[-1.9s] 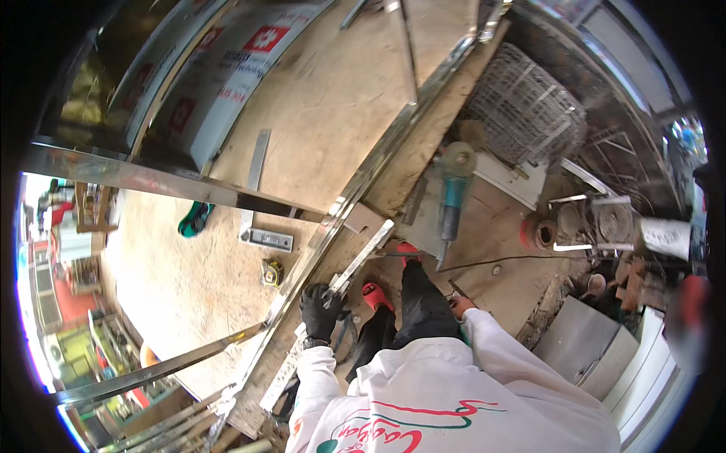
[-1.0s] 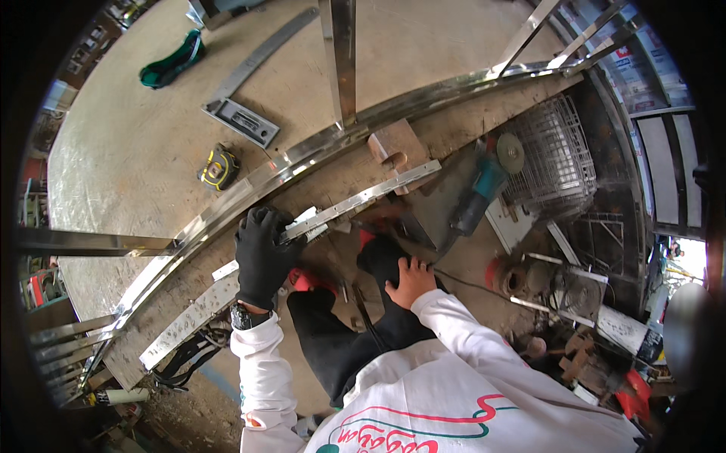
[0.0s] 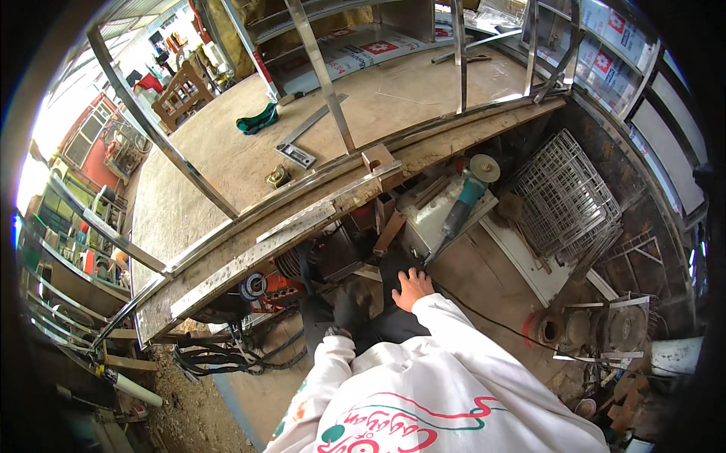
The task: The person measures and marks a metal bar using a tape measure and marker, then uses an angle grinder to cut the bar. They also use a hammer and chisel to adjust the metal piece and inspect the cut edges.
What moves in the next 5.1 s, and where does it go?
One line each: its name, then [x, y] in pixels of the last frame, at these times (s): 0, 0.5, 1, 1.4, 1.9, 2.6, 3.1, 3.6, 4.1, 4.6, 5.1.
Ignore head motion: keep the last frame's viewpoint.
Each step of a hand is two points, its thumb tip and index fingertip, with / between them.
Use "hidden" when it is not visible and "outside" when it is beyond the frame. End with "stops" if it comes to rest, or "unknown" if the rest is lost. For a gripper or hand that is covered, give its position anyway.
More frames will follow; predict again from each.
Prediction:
long perforated metal hinge strip: [331, 198] [331, 198] [331, 198] [331, 198] [331, 198] [367, 192] [312, 206] [301, 240] [309, 232] [318, 230] [323, 229]
left hand: [366, 298]/[354, 283] [382, 314]/[382, 310] [383, 291]/[383, 283] [384, 222]/[379, 209] [372, 202]/[361, 186] [365, 202]/[350, 180] [301, 218]/[310, 212] [297, 247]/[307, 229] [304, 238]/[318, 225] [311, 233]/[323, 226] [317, 235]/[329, 228]
right hand: [394, 292]/[403, 273] [402, 294]/[410, 275] [405, 289]/[414, 273] [398, 288]/[404, 276] [394, 289]/[400, 274] [404, 290]/[410, 275] stops

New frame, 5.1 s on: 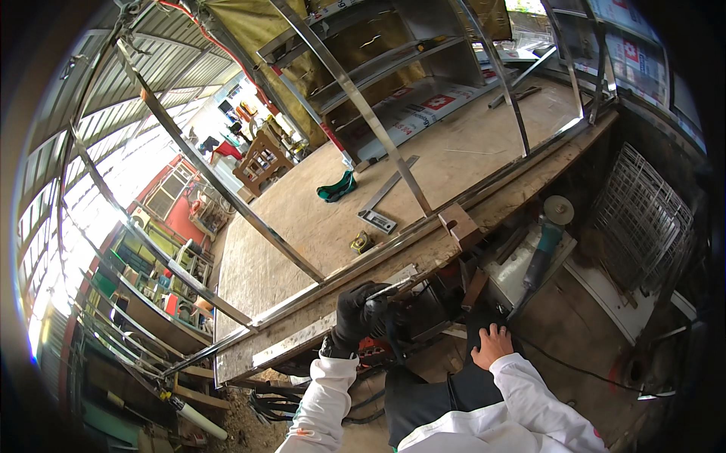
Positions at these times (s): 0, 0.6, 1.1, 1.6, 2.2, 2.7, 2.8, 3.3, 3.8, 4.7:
long perforated metal hinge strip: [387, 290] [360, 282] [340, 310] [359, 310] [357, 308] [352, 307] [354, 306] [368, 299] stops
welding torch with pink nozzle: hidden hidden hidden hidden [449, 297] [467, 229] [514, 224] [430, 297] stops
left hand: [377, 297]/[391, 289] [356, 296]/[356, 290] [357, 306]/[354, 305] [357, 310]/[355, 306] [355, 310]/[355, 305] [381, 293]/[377, 288] stops
right hand: [476, 350]/[484, 332] [479, 351]/[486, 334] [475, 343]/[482, 325] [414, 297]/[417, 301] [437, 294]/[438, 298] [464, 247]/[489, 209] [509, 232]/[541, 199] [425, 298]/[433, 281] [429, 296]/[436, 280] [428, 295]/[439, 277]

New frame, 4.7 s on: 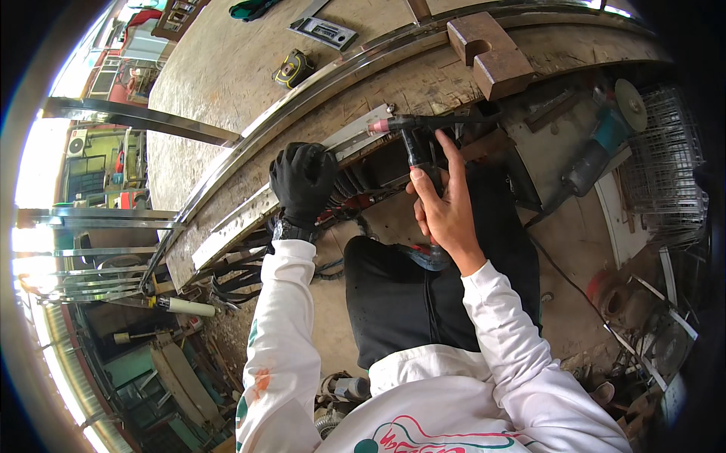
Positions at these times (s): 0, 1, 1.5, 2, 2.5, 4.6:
long perforated metal hinge strip: [309, 166] [197, 314] [206, 345] [149, 432] [322, 437] [451, 376]
welding torch with pink nozzle: [422, 164] [472, 205] [473, 203] [567, 257] [550, 306] hidden
left hand: [329, 156]/[322, 150] [182, 316]/[183, 286] [179, 336]/[184, 316] unknown
right hand: [416, 171]/[435, 135] [469, 194]/[463, 194] [470, 193]/[467, 195] [588, 249]/[572, 237] [563, 304]/[550, 317] [455, 390]/[451, 337]

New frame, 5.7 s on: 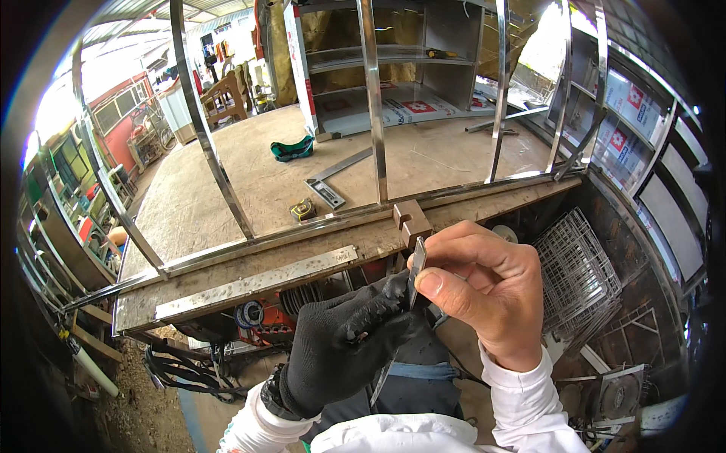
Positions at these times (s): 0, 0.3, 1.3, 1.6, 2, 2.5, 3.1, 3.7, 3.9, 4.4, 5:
long perforated metal hinge strip: [408, 304] [407, 319] [391, 278] [375, 264] [383, 229] [391, 269] [381, 268] [388, 273] [395, 263] [336, 230] [358, 241]
left hand: [412, 329]/[413, 285] [406, 340]/[410, 304] [391, 222]/[389, 210] [369, 205]/[362, 189] [365, 250]/[366, 242] [374, 277]/[383, 261] [372, 284]/[367, 277] [380, 289]/[384, 271] [392, 287]/[394, 272] [364, 229]/[363, 220] [318, 207]/[306, 195]
right hand: [422, 283]/[420, 259] [419, 295]/[413, 275] [415, 198]/[415, 189] [386, 225]/[394, 199] [377, 275]/[376, 275] [389, 298]/[393, 290] [383, 297]/[388, 292] [379, 315]/[371, 304] [377, 311]/[371, 298] [382, 346]/[382, 343] [421, 329]/[419, 331]

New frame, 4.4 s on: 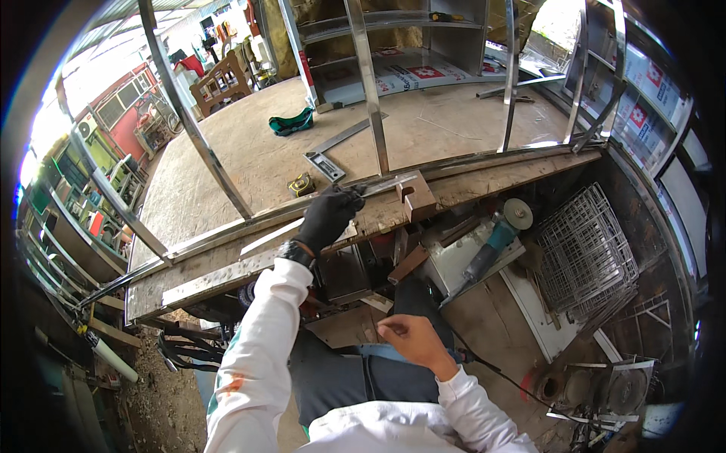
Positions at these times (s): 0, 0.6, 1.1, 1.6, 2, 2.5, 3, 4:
long perforated metal hinge strip: [331, 207] [358, 217] stops
yellow and black tape measure: [301, 185] [301, 185] [373, 273] [358, 248] [318, 228] [309, 232] [311, 248] [268, 249]
left hand: [361, 205]/[360, 195] [318, 182]/[305, 171] [377, 269]/[380, 242] [365, 252]/[372, 222] [329, 227]/[337, 208] [318, 230]/[326, 214] [319, 239]/[327, 220] [267, 236]/[264, 225]
right hand: [380, 330]/[381, 326] [425, 311]/[422, 313] [398, 249]/[398, 244] [420, 225]/[420, 222] [448, 172]/[447, 174] [435, 191]/[436, 188] [472, 180]/[469, 171] [467, 198]/[459, 203]

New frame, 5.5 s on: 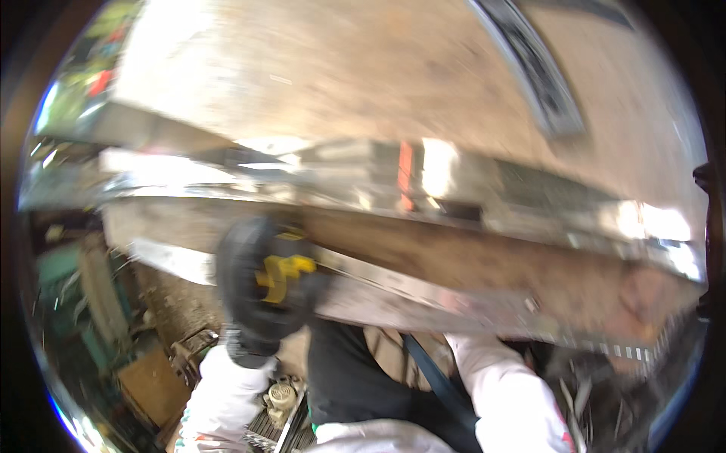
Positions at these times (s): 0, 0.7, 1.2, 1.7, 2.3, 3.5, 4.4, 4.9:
yellow and black tape measure: [286, 272] [345, 285] hidden hidden [337, 284] [292, 212] [558, 424] [556, 360]
white and red marker pen: hidden hidden hidden hidden hidden [661, 262] [604, 409] [681, 330]
left hand: [304, 276]/[260, 227] [374, 290]/[335, 237] [367, 285]/[329, 230] [369, 289]/[330, 235] [363, 278]/[320, 227] [326, 196]/[295, 171] [547, 438]/[600, 406] [557, 350]/[603, 316]
right hand: [420, 284]/[426, 281] [427, 214]/[430, 219] [428, 216]/[431, 222] [431, 219]/[433, 226] [418, 231]/[420, 239] [661, 270]/[666, 256] [576, 423]/[588, 407] [663, 331]/[666, 316]

